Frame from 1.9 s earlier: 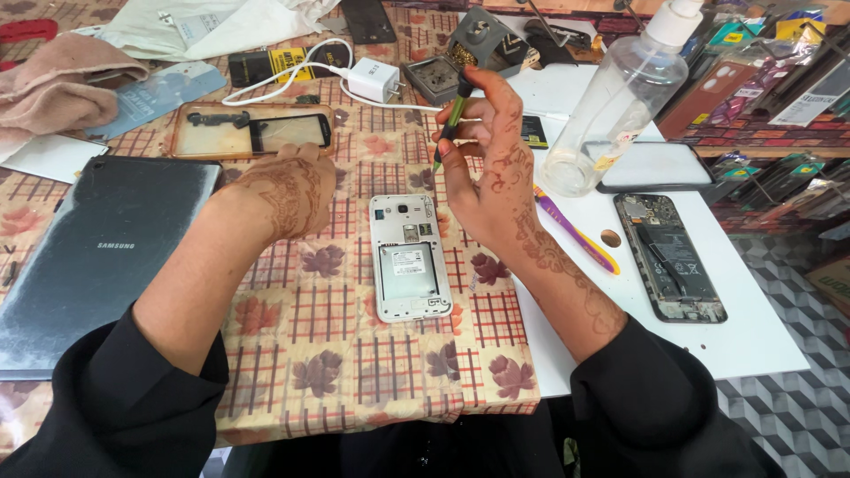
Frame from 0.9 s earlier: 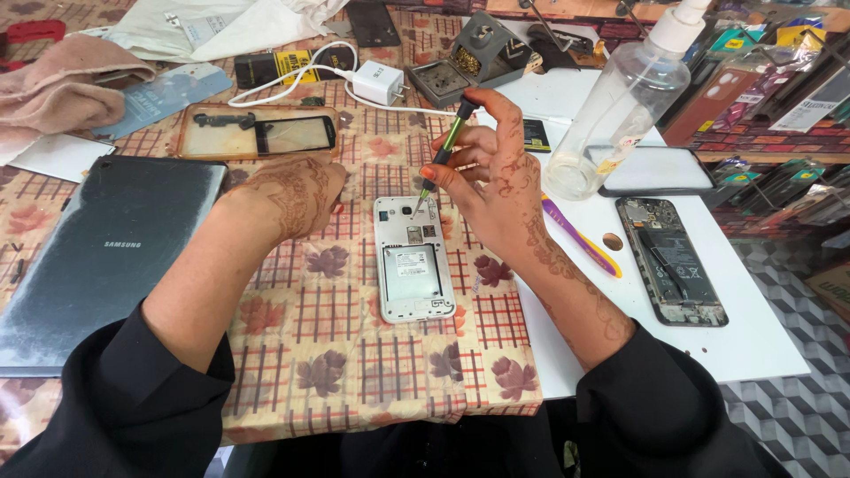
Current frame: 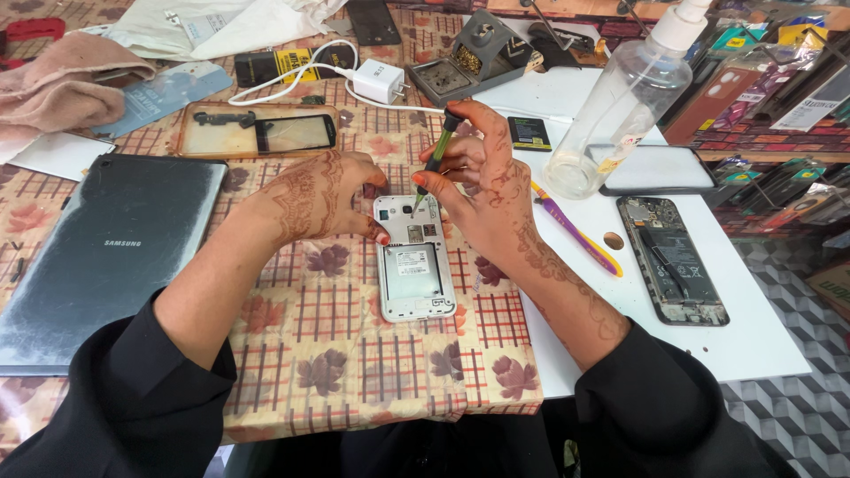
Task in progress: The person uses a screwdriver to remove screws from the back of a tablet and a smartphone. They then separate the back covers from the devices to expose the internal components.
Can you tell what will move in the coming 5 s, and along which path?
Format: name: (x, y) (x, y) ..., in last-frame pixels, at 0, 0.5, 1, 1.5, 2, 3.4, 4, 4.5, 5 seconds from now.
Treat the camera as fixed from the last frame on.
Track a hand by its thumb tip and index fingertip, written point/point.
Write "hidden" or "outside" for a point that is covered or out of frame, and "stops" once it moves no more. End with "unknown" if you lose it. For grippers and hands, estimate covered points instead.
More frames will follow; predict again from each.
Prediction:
green and black screwdriver: (436, 158) (435, 159) (425, 160) (419, 160) (419, 160) (412, 158) (380, 169) (400, 155) (420, 159)
left hand: (382, 245)/(377, 191) (383, 246)/(377, 190) (381, 245)/(377, 190) (380, 243)/(376, 191) (381, 244)/(377, 190) (390, 258)/(388, 199) (396, 257)/(400, 203) (398, 254)/(397, 199) (396, 253)/(397, 196)
right hand: (422, 178)/(454, 108) (422, 178)/(454, 107) (412, 185)/(433, 111) (408, 186)/(430, 116) (409, 181)/(423, 104) (425, 184)/(435, 93) (386, 210)/(404, 121) (415, 187)/(402, 103) (425, 178)/(434, 98)

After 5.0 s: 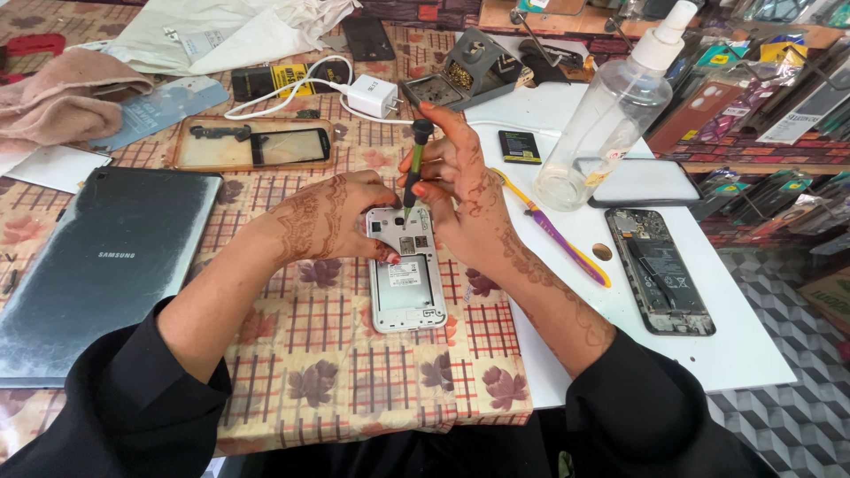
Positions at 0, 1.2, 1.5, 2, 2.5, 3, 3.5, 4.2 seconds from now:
left hand: (390, 264)/(391, 207) (392, 263)/(392, 206) (391, 263)/(392, 205) (392, 261)/(393, 208) (390, 235)/(403, 215) stops
right hand: (418, 189)/(426, 112) (412, 191)/(438, 108) (410, 189)/(442, 111) (416, 196)/(432, 114) (434, 193)/(441, 113) (429, 195)/(438, 116) (428, 193)/(440, 112) (428, 189)/(445, 109)

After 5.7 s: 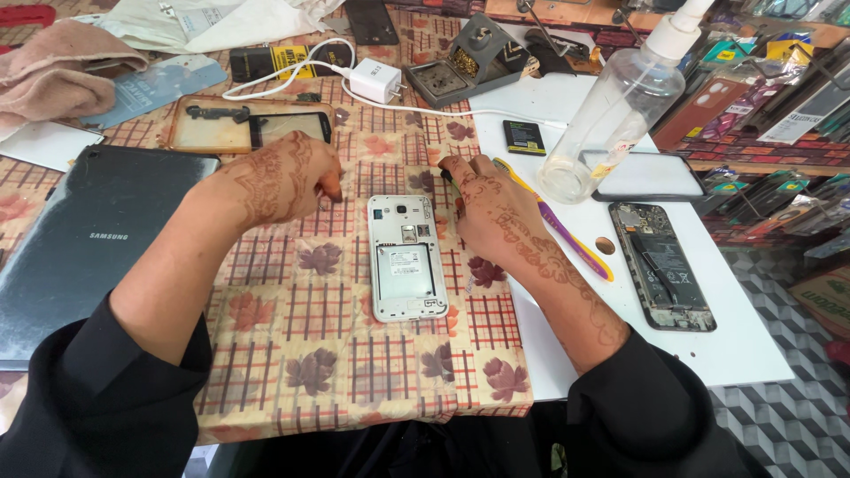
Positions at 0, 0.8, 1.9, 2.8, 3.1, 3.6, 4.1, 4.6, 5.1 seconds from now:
white phone back frame: (406, 258) (406, 258) (406, 258) (398, 213) (400, 177) (409, 154) (416, 185) (412, 180) (412, 145)
black phone inner chassis: (406, 263) (406, 263) (406, 263) (398, 224) (403, 190) (419, 162) (425, 191) (419, 185) (420, 185)
left hand: (318, 192)/(334, 188) (326, 206)/(330, 187) (348, 191)/(345, 171) (393, 214)/(385, 146) (390, 165)/(378, 102) (401, 167)/(352, 112) (413, 192)/(358, 166) (396, 174)/(373, 160) (358, 106)/(366, 105)
right hand: (470, 214)/(446, 163) (470, 211)/(447, 163) (469, 213)/(447, 164) (453, 207)/(439, 165) (452, 167)/(455, 148) (426, 175)/(458, 159) (431, 192)/(459, 172) (427, 190)/(455, 185) (473, 123)/(451, 142)

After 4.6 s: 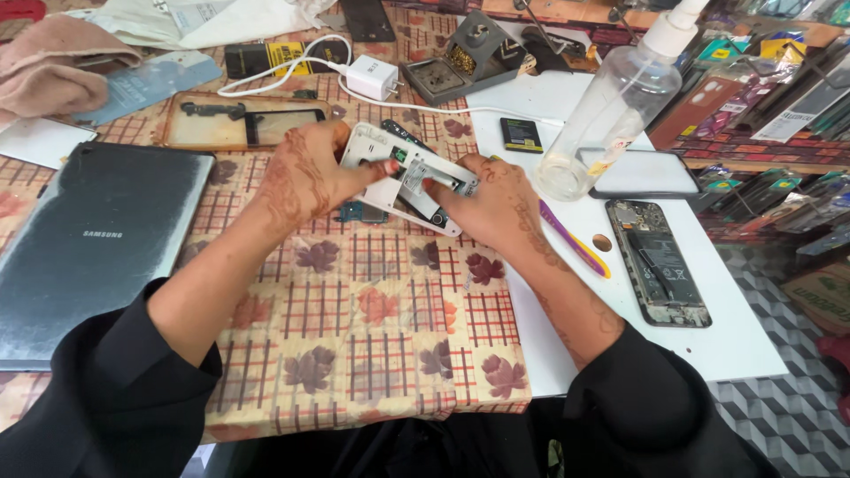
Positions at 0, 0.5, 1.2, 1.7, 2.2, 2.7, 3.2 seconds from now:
white phone back frame: (409, 178) (409, 143) (363, 219) (321, 279) (275, 305) (245, 318) (245, 318)
black phone inner chassis: (416, 183) (417, 183) (417, 183) (413, 188) (408, 216) (409, 217) (402, 222)
small blue-green circuit board: (361, 211) (361, 211) (361, 211) (361, 211) (361, 211) (361, 211) (350, 225)
left hand: (393, 172)/(369, 157) (355, 103)/(363, 103) (339, 115)/(341, 137) (366, 231)/(379, 213) (291, 237)/(289, 215) (287, 252)/(294, 218) (330, 250)/(335, 215)
right hand: (424, 187)/(452, 183) (471, 120)/(448, 139) (455, 145)/(424, 174) (469, 206)/(436, 196) (448, 194)/(434, 178) (445, 274)/(442, 247) (438, 274)/(432, 255)

